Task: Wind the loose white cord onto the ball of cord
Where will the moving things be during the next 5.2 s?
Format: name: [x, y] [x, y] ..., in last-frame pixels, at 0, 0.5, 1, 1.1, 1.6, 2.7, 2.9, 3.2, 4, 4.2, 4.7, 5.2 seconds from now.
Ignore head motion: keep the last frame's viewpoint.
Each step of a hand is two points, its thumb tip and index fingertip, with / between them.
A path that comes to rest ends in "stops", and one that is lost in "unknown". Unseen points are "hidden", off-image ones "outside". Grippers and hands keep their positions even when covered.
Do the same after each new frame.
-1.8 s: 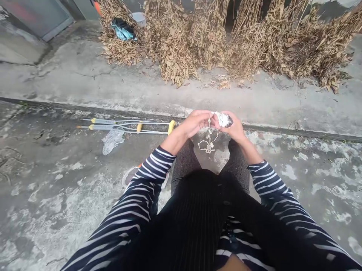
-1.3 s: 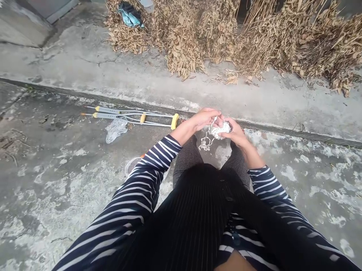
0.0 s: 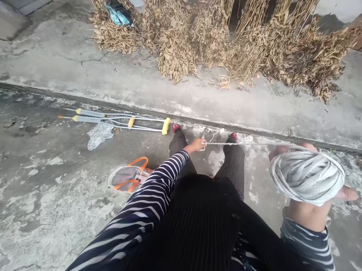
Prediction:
ball of white cord: hidden hidden [284, 134] [263, 130] [265, 131] [255, 131] [244, 137] [241, 145] [229, 140] [228, 143] [235, 141] [241, 130]
loose white cord: [207, 142] [209, 139] [211, 134] [215, 132] [228, 126] [220, 131] [212, 145] [205, 139] [210, 129] [208, 129] [205, 138] [207, 145]

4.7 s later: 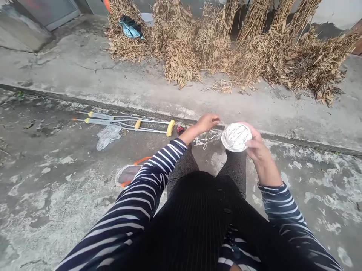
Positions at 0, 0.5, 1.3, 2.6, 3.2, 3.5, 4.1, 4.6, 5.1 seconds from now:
ball of white cord: [236, 137] [241, 128] [250, 98] [283, 60] [257, 94] [264, 96] [228, 120] [239, 117] [243, 112]
loose white cord: [208, 137] [210, 143] [216, 134] [211, 139] [216, 134] [215, 137] [211, 141] [213, 140] [215, 141]
left hand: [221, 122]/[222, 121] [230, 127]/[232, 129] [217, 138]/[215, 143] [218, 118]/[220, 108] [224, 123]/[223, 127] [213, 136]/[212, 138] [225, 126]/[225, 114] [227, 128]/[225, 132] [219, 140]/[215, 145]
right hand: [241, 142]/[237, 124] [248, 128]/[237, 116] [251, 102]/[254, 90] [263, 80]/[276, 60] [255, 95]/[261, 89] [268, 93]/[271, 89] [227, 108]/[226, 104] [245, 113]/[242, 113] [234, 115]/[248, 107]

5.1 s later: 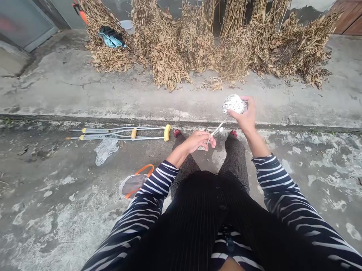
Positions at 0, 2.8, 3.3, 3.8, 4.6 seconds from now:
ball of white cord: [234, 106] outside outside outside [253, 103]
loose white cord: [210, 139] [208, 48] [205, 78] [204, 92] [212, 144]
right hand: [226, 111]/[238, 100] outside unknown

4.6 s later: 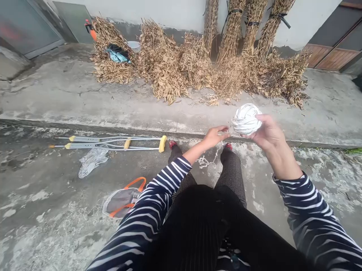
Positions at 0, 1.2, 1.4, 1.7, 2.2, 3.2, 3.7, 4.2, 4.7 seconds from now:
ball of white cord: [247, 120] [227, 151] [223, 153] [233, 140] [232, 128] [214, 145] [211, 151] [218, 149] [214, 149]
loose white cord: [209, 156] [202, 155] [201, 152] [205, 150] [209, 158] [194, 151] [193, 156] [195, 160] [197, 153]
left hand: [230, 135]/[230, 131] [208, 145]/[205, 150] [209, 134]/[205, 142] [208, 151]/[203, 161] [222, 143]/[220, 132] [200, 125]/[196, 129] [204, 139]/[197, 142] [207, 148]/[207, 146] [202, 129]/[202, 137]
right hand: [252, 116]/[244, 113] [227, 152]/[225, 143] [222, 157]/[219, 146] [229, 145]/[231, 135] [229, 133]/[231, 121] [216, 149]/[215, 133] [214, 158]/[209, 141] [220, 151]/[216, 139] [215, 154]/[210, 141]

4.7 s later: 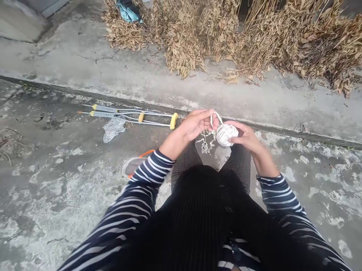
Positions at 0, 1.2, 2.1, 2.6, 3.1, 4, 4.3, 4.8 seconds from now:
ball of white cord: [227, 135] [225, 140] [232, 137] [227, 142] [237, 136] [232, 145] [228, 146] [240, 138]
loose white cord: [207, 138] [202, 132] [203, 136] [203, 136] [205, 134] [205, 136] [202, 140] [205, 143]
left hand: [216, 111]/[216, 120] [204, 117]/[205, 116] [213, 124]/[209, 130] [216, 123]/[207, 129] [221, 122]/[220, 124] [225, 113]/[214, 121] [222, 128]/[212, 134] [233, 132]/[237, 127]
right hand: [228, 141]/[224, 126] [230, 143]/[226, 124] [233, 142]/[234, 128] [229, 149]/[224, 129] [243, 140]/[239, 123] [238, 150]/[233, 128] [234, 152]/[227, 136] [246, 138]/[238, 125]

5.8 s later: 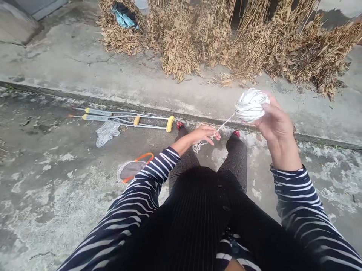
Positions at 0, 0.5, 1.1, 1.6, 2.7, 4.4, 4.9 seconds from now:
ball of white cord: [252, 106] [227, 105] [233, 105] [240, 93] [220, 125] hidden hidden
loose white cord: [203, 142] [213, 140] [210, 143] [210, 139] [203, 138] [204, 133] [222, 97]
left hand: [219, 133]/[218, 137] [218, 133]/[215, 139] [217, 138]/[214, 145] [215, 143]/[213, 145] [227, 108]/[225, 118] [208, 126]/[205, 128] [229, 62]/[232, 67]
right hand: [259, 106]/[255, 94] [219, 112]/[230, 97] [227, 111]/[237, 99] [231, 103]/[244, 87] [216, 132]/[221, 116] unknown

